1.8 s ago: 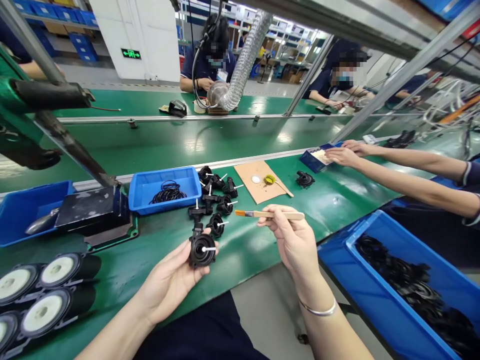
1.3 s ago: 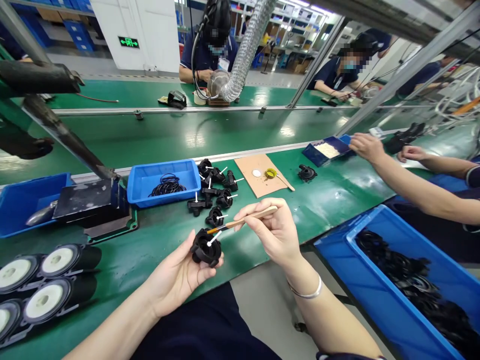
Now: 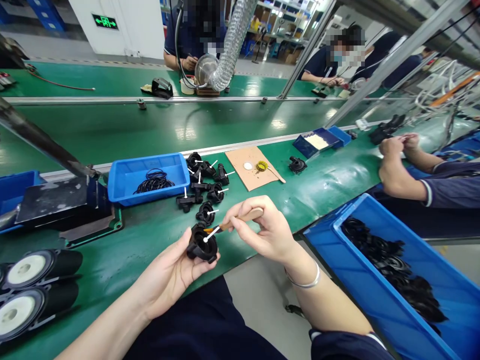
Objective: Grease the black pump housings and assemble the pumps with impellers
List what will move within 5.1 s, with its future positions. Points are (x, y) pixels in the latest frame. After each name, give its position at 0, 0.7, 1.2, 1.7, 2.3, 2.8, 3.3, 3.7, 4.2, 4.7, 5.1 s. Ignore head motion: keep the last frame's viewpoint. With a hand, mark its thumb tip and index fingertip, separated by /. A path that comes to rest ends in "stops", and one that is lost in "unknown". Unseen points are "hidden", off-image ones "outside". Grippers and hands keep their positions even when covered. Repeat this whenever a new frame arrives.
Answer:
wooden-handled grease brush: (235, 221) (239, 226) (239, 227) (240, 229) (238, 233) (230, 246) (248, 221) (269, 205) (283, 201) (290, 188) (304, 170)
black pump housing with white shaft: (202, 243) (205, 238) (204, 237) (200, 240) (193, 251) (197, 257) (194, 246) (180, 237) (188, 220) (190, 203) (189, 197)
left hand: (194, 230)/(211, 231) (205, 237)/(206, 227) (208, 248)/(199, 225) (207, 259)/(194, 224) (198, 266)/(192, 233) (186, 265)/(189, 274) (187, 251)/(172, 238) (187, 238)/(172, 213) (205, 221)/(191, 194) (197, 209)/(190, 189) (195, 208)/(190, 190)
right hand: (234, 223)/(241, 215) (235, 225)/(244, 220) (237, 229)/(246, 222) (238, 233)/(248, 227) (240, 235)/(252, 229) (237, 224)/(244, 226) (261, 205)/(265, 211) (280, 202)/(274, 202) (294, 198)/(289, 198) (301, 183)/(296, 184) (316, 169)/(310, 170)

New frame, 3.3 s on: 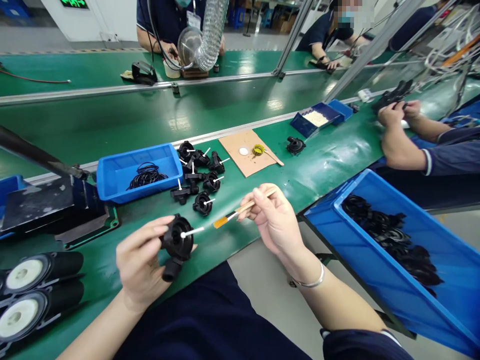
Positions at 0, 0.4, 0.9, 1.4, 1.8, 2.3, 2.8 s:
wooden-handled grease brush: (244, 208) (265, 190) (280, 184) (287, 170) (302, 150) (322, 136) (313, 141)
black pump housing with white shaft: (178, 241) (172, 231) (181, 214) (182, 197) (180, 193) (188, 197) (188, 197)
black pump housing with white shaft: (295, 145) (295, 145) (295, 145) (295, 145) (295, 145) (299, 144) (279, 157)
left hand: (184, 244)/(165, 233) (184, 230)/(167, 207) (202, 212)/(184, 186) (193, 201)/(183, 181) (191, 200)/(183, 182) (185, 203)/(178, 189) (210, 213)/(204, 198)
right hand: (256, 191)/(261, 196) (277, 186)/(272, 186) (292, 180)/(287, 180) (299, 164)/(294, 165) (315, 147)/(309, 149) (301, 135)/(306, 130) (271, 161)/(294, 156)

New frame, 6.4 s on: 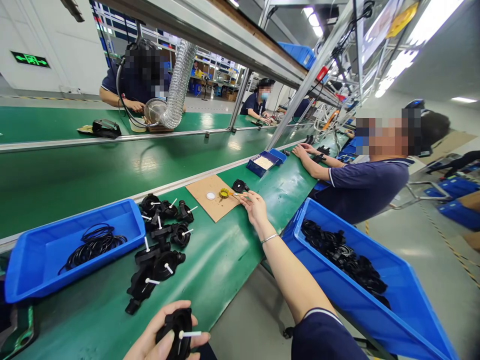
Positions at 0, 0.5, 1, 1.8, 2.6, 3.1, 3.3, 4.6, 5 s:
wooden-handled grease brush: (238, 195) (238, 196) (234, 193) (180, 257) (181, 261) (188, 266) (193, 265) (204, 272) (203, 285)
black pump housing with white shaft: hidden hidden (163, 333) (143, 329) (145, 326) (151, 325) (153, 324) (144, 333) (142, 339)
right hand: (251, 190)/(247, 188) (250, 188)/(248, 187) (246, 189)/(249, 188) (172, 266)/(173, 261) (171, 278)/(167, 274) (180, 278)/(178, 275) (184, 279)/(183, 271) (200, 288)/(203, 280) (198, 300)/(203, 292)

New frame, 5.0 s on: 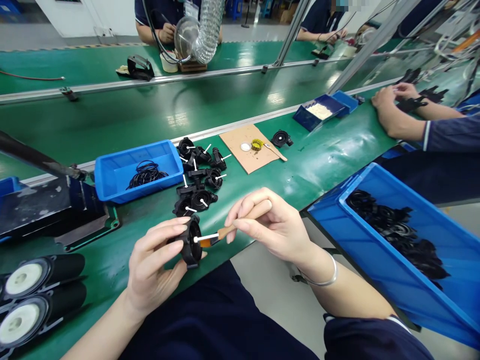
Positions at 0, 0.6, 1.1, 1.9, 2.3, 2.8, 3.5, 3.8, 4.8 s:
wooden-handled grease brush: (236, 223) (241, 204) (268, 153) (262, 160) (255, 159) stops
black pump housing with white shaft: (189, 242) (184, 239) (188, 231) (172, 229) (121, 276) (118, 244) (88, 251) (69, 279) (107, 277)
black pump body with white impeller: (20, 325) (20, 325) (20, 325) (20, 325) (20, 325) (18, 319) (118, 275) (122, 278) (102, 290)
left hand: (196, 248)/(187, 242) (189, 239)/(174, 242) (194, 238)/(179, 217) (164, 233)/(163, 212) (147, 275)/(101, 241) (48, 321)/outside (126, 290)/(94, 252) (129, 292)/(96, 252) (124, 291)/(100, 260)
right hand: (238, 225)/(243, 219) (261, 180)/(261, 185) (273, 156)/(268, 154) (255, 170)/(251, 162) (119, 297)/(91, 277) (120, 221)/(118, 232) (83, 241)/(86, 239) (70, 277)/(67, 267) (105, 290)/(104, 275)

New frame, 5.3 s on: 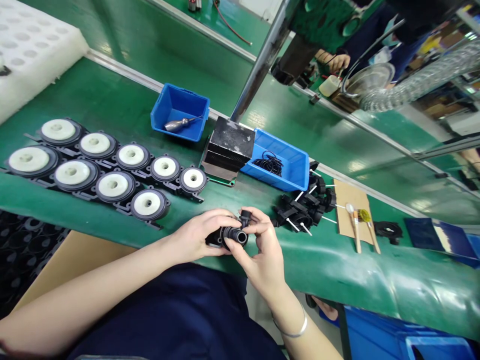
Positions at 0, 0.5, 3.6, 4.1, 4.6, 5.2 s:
black pump housing with white shaft: (234, 233) (233, 233) (286, 96) (299, 121) (263, 253) (254, 241)
black pump body with white impeller: (218, 237) (217, 236) (254, 126) (253, 138) (243, 255) (237, 245)
left hand: (229, 248)/(239, 226) (226, 249)/(238, 227) (255, 136)/(254, 100) (239, 158)/(246, 113) (244, 251)/(251, 230) (241, 256)/(257, 234)

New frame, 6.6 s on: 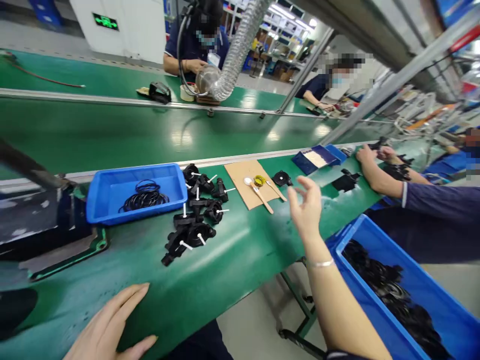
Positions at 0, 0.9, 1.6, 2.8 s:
black pump housing with white shaft: (176, 245) (146, 261) (90, 311) (22, 326)
black pump body with white impeller: outside outside outside (59, 334)
right hand: (291, 191)/(298, 180) (184, 278)/(179, 263) (107, 284)/(87, 297) (22, 332)/(38, 307)

